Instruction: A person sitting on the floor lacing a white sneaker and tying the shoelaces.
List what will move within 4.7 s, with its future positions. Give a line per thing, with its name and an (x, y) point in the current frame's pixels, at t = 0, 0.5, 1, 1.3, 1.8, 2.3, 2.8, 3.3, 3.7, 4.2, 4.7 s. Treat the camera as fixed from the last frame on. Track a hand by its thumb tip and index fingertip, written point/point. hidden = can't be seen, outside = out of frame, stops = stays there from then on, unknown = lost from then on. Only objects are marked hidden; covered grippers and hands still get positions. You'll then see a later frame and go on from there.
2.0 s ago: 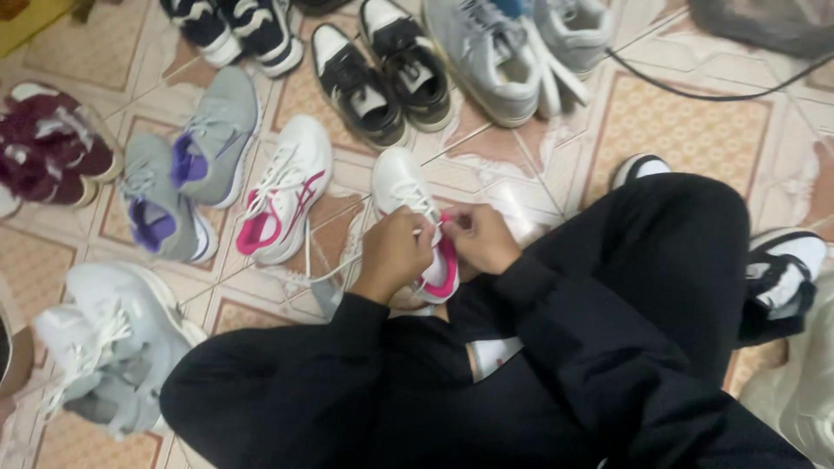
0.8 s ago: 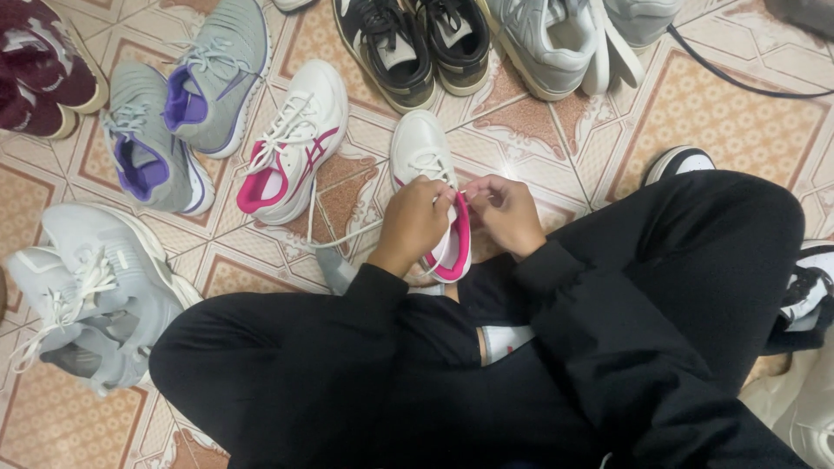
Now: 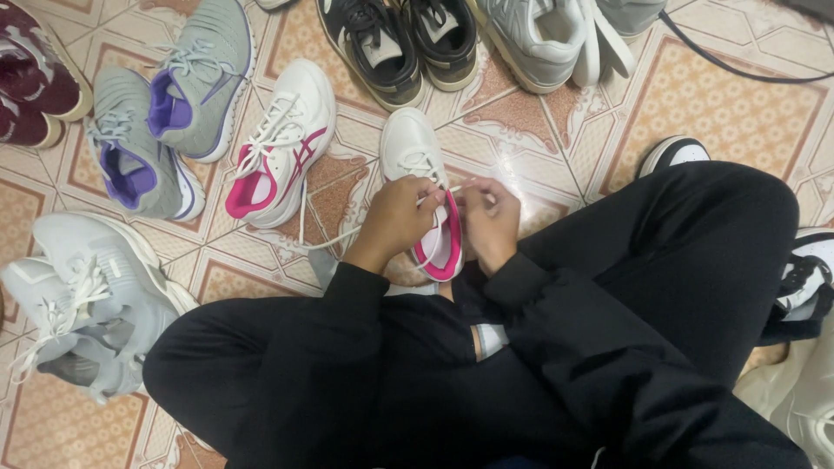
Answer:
white shoelace: (433, 184) (446, 187) (445, 185) (445, 185) (446, 187) (448, 187) (452, 186) stops
left hand: (436, 198)/(438, 204) (433, 202)/(436, 208) (435, 200)/(435, 199) (430, 196)/(436, 199) (419, 206)/(417, 204) (412, 183)/(415, 179) (423, 172)/(421, 182) (433, 181)/(424, 191) (443, 213)/(442, 203) (429, 200)/(439, 186) (436, 196)/(435, 192)
right hand: (469, 184)/(465, 179) (587, 134)/(584, 135) (633, 112)/(634, 113) (632, 113)/(629, 112) (632, 115)/(630, 112) (634, 117)/(632, 117) (642, 119)/(640, 119) (708, 122)/(705, 119) (740, 122)/(736, 118) (756, 128)/(743, 114) (771, 143)/(764, 113)

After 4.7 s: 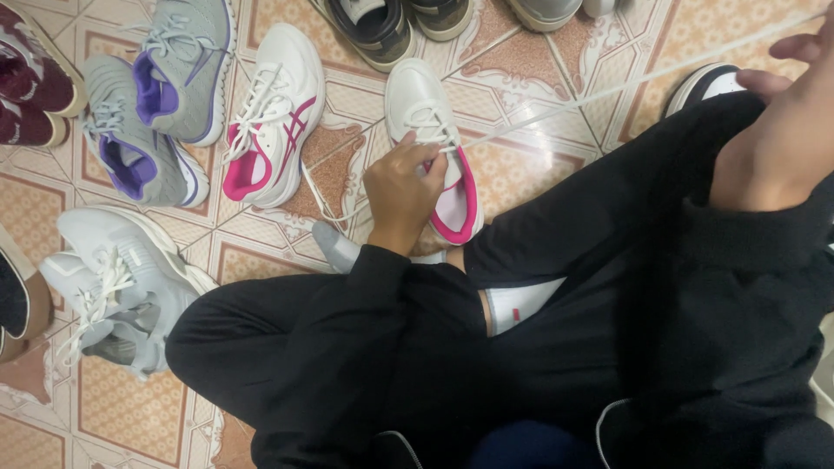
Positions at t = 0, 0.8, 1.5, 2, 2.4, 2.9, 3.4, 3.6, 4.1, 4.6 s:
white shoelace: (457, 145) (461, 141) (445, 142) (430, 147) (420, 152) (424, 146) (435, 140) (444, 140) (467, 138) (485, 132)
left hand: (435, 158)/(433, 153) (445, 160)/(438, 154) (417, 179)/(415, 178) (376, 202)/(383, 210) (333, 188)/(346, 202) (275, 172)/(274, 170) (438, 190)/(422, 187) stops
right hand: outside/(828, 2) (812, 63)/(782, 89) (627, 63)/(640, 42) (489, 135)/(500, 156) (525, 103)/(530, 136) (544, 112)/(549, 114) (481, 116)/(472, 132) (517, 85)/(500, 84) (660, 4)/(616, 2) outside

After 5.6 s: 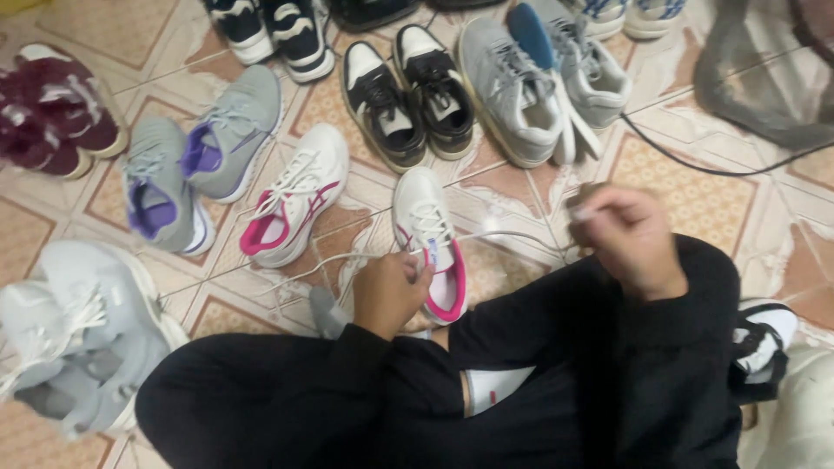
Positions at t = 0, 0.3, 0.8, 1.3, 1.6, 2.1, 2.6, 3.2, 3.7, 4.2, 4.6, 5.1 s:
white shoelace: (461, 234) (436, 252) (423, 240) (429, 231) (431, 230) (430, 230) (429, 230) (412, 249) (403, 247) (401, 241) (404, 236) (397, 234)
left hand: (430, 271)/(415, 271) (427, 277)/(414, 268) (425, 272)/(417, 269) (423, 271)/(419, 268) (426, 273)/(421, 266) (423, 270)/(421, 260) (418, 267)/(418, 265) (383, 266)/(386, 267) (373, 265)/(376, 267) (400, 255)/(392, 246) (403, 251)/(400, 251) (376, 226)/(375, 233)
right hand: (585, 225)/(580, 224) (450, 268)/(446, 263) (430, 263)/(433, 264) (442, 261)/(449, 259) (441, 264)/(447, 263) (435, 260)/(442, 265) (433, 262)/(439, 268) (434, 261)/(439, 265) (436, 261)/(439, 259) (428, 260)/(437, 258) (425, 264)/(433, 261) (414, 261)/(421, 258)

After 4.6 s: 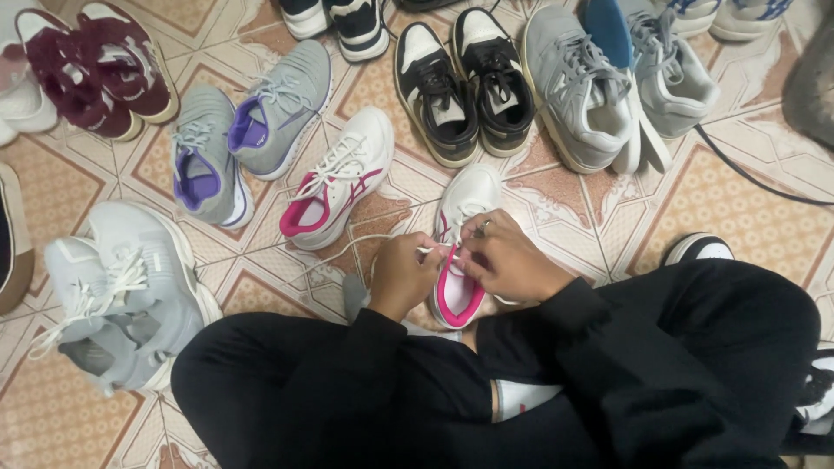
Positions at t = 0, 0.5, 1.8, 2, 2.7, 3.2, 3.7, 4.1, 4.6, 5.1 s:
white shoelace: (444, 238) (439, 235) (407, 222) (398, 219) (389, 218) (381, 213) (383, 213) (396, 214) (414, 216) (411, 216)
left hand: (442, 253)/(438, 252) (418, 224)/(416, 231) (361, 199)/(363, 205) (335, 186)/(338, 197) (316, 173)/(320, 187) (281, 170)/(292, 181) (271, 168)/(279, 178) (361, 202)/(348, 194) (441, 239)/(434, 239) (434, 240)/(432, 246)
right hand: (464, 270)/(471, 267) (452, 265)/(460, 263) (447, 268)/(454, 267) (447, 269)/(456, 268) (451, 264)/(457, 268) (457, 251)/(461, 258) (458, 248)/(461, 254) (456, 248)/(457, 252) (454, 248)/(458, 244) (453, 236)/(445, 221)

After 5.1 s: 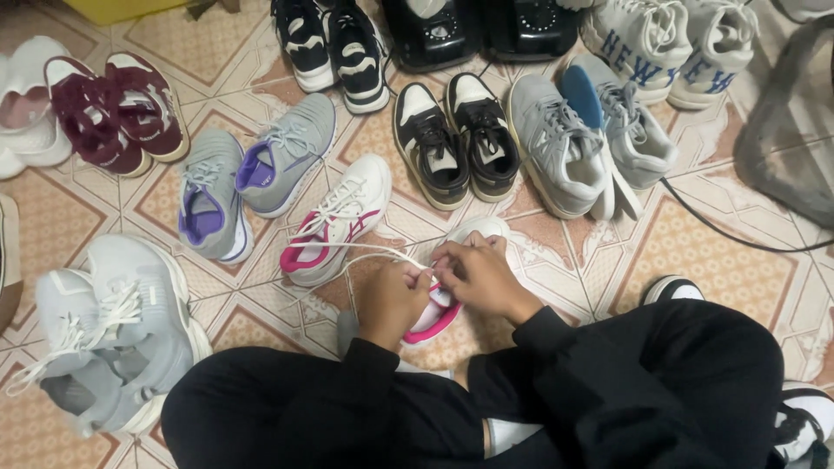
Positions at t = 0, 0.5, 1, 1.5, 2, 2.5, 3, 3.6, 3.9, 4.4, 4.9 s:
white sneaker with pink lining: (452, 278) (454, 281) (456, 282) (458, 290) (457, 293) (466, 302) (515, 322) (515, 322) (515, 322) (515, 322) (465, 301)
white shoelace: (404, 257) (400, 263) (422, 259) (453, 247) (483, 244) (525, 273) (556, 292) (618, 365) (635, 392) (624, 411) (519, 328)
left hand: (426, 279)/(424, 285) (428, 279)/(426, 279) (440, 298)/(432, 284) (443, 291)/(443, 278) (444, 282)/(446, 277) (452, 285)/(451, 283) (498, 302)/(506, 300) (585, 377)/(593, 369) (595, 381)/(611, 377) (621, 404)/(618, 403) (509, 311)/(509, 317)
right hand: (444, 275)/(436, 261) (439, 280)/(431, 267) (441, 270)/(443, 274) (456, 259)/(456, 263) (489, 243)/(488, 247) (539, 261)/(531, 265) (625, 300)/(614, 291) (666, 360)/(672, 355) (677, 404)/(691, 414) (646, 424)/(658, 434) (453, 335)/(480, 330)

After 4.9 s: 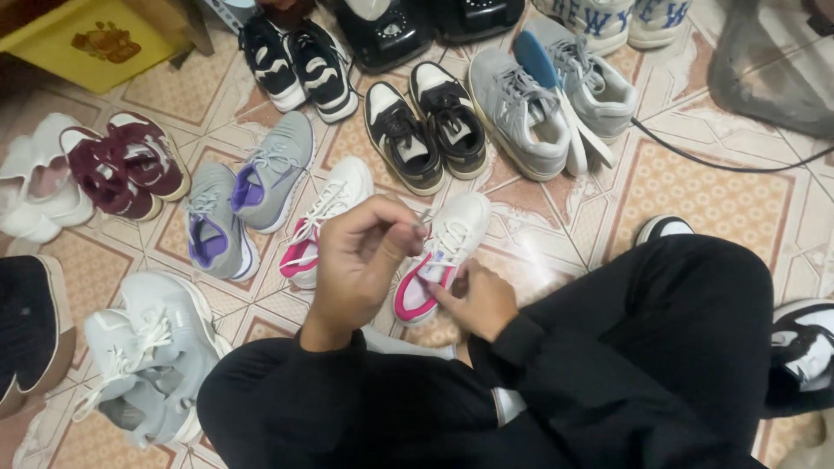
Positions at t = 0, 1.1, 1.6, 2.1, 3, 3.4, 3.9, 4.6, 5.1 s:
white sneaker with pink lining: (442, 258) (425, 268) (426, 266) (424, 264) (420, 267) (422, 264) (427, 266) stops
white shoelace: (433, 242) (394, 265) (415, 260) (416, 262) (392, 265) (394, 259) (412, 254) (418, 271) (418, 270)
left hand: (417, 227)/(428, 237) (367, 236)/(379, 244) (407, 250)/(407, 249) (390, 273)/(385, 258) (419, 283)/(416, 284) (420, 283)/(417, 281) (418, 280)/(418, 288) (402, 290)/(409, 302) (401, 288)/(402, 297)
right hand: (436, 290)/(463, 285) (443, 283)/(446, 261) (439, 281)/(447, 265) (436, 271)/(433, 265) (428, 277)/(436, 282) (435, 273)/(440, 282) (441, 262)/(445, 274) (440, 274)/(437, 257) (446, 270)/(454, 260)

